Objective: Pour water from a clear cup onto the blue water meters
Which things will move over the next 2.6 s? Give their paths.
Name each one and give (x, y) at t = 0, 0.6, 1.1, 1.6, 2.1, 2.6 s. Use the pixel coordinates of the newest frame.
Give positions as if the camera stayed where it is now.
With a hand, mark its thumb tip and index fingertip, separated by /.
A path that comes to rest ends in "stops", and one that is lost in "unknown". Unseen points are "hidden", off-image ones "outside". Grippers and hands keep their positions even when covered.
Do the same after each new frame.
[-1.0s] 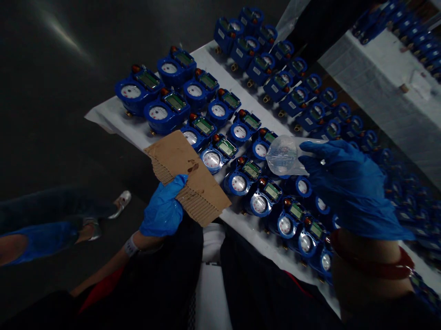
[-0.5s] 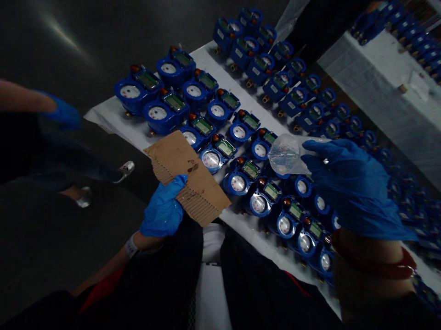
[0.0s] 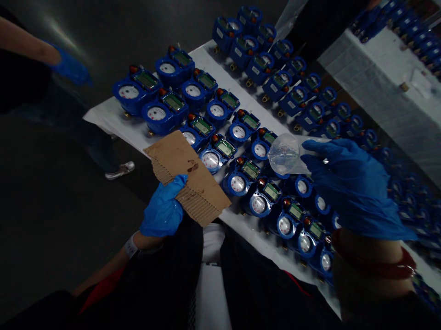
clear plastic measuring cup: (288, 156) (286, 157) (286, 157) (285, 159) (282, 163) (284, 168)
left hand: (183, 175)/(177, 157) (182, 176)/(177, 159) (184, 175)/(175, 155) (186, 173)/(179, 157) (187, 174)/(183, 161) (190, 174)/(186, 160)
right hand: (307, 155)/(304, 142) (304, 156)/(301, 144) (304, 156)/(300, 144) (303, 160)/(300, 150) (300, 165)/(297, 156) (300, 169)/(301, 162)

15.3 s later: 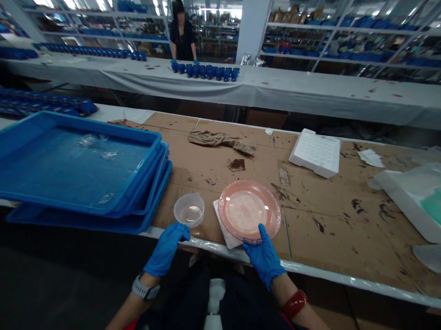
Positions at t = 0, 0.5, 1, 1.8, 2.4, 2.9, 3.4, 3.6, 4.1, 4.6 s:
clear plastic measuring cup: (189, 212) (191, 212) (200, 205) (216, 201) (225, 202) (227, 203) (227, 204) stops
translucent pink plastic basin: (249, 211) (252, 212) (255, 212) (275, 208) (283, 210) (284, 209) (282, 208) (282, 208) (284, 207) (290, 209)
left hand: (183, 230)/(186, 241) (184, 228)/(188, 239) (193, 221)/(195, 230) (216, 214)/(215, 221) (228, 214)/(227, 223) (231, 216)/(232, 223) (232, 217)/(233, 224) stops

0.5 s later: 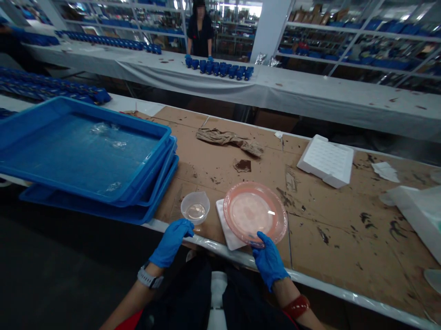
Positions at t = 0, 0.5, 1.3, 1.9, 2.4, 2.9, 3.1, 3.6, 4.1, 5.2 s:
clear plastic measuring cup: (195, 209) (205, 203) (221, 200) (230, 202) (231, 203) (231, 204) (231, 204) (231, 206) stops
translucent pink plastic basin: (256, 215) (259, 216) (282, 214) (290, 217) (291, 216) (290, 215) (289, 214) (292, 214) (298, 216) (297, 217)
left hand: (187, 224)/(190, 235) (196, 218)/(198, 227) (219, 213)/(218, 220) (232, 214)/(230, 223) (235, 217)/(234, 224) (235, 218)/(236, 225) (235, 218)/(235, 225) (234, 220)/(235, 225) (236, 221)/(234, 225) (237, 223)/(235, 228)

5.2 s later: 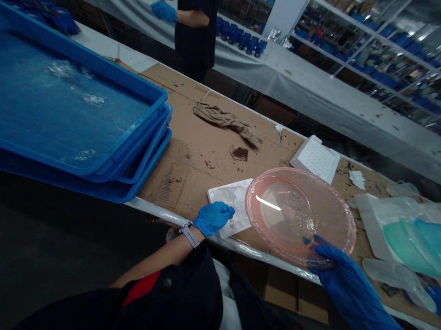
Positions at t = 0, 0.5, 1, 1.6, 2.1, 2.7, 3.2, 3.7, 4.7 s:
translucent pink plastic basin: (300, 217) (300, 218) (299, 218) (302, 219) (301, 220) (303, 220) (302, 220) (298, 218) (280, 214)
right hand: (315, 247)/(318, 239) (314, 247)/(320, 245) (314, 249)/(315, 236) (317, 249)/(322, 243) (317, 249)/(324, 250) (318, 252)/(325, 249) (317, 251)/(319, 239) (311, 246)/(314, 240) (288, 241)/(290, 227)

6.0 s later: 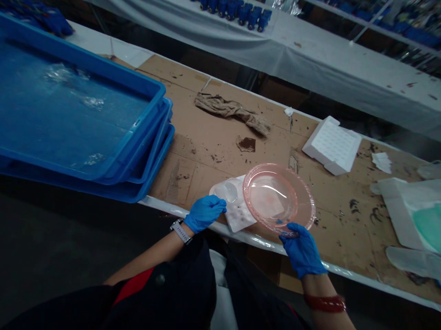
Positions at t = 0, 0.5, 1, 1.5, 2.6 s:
clear plastic measuring cup: (225, 193) (216, 195) (210, 195) (204, 185) (207, 179)
translucent pink plastic basin: (279, 200) (268, 201) (265, 203) (263, 203) (258, 204)
left hand: (224, 205)/(221, 213) (211, 205)/(211, 214) (205, 202)/(200, 213) (197, 192)/(195, 201) (205, 190)/(204, 190)
right hand: (286, 224)/(289, 212) (274, 226)/(278, 214) (267, 226)/(271, 216) (268, 223)/(270, 217) (257, 224)/(226, 217)

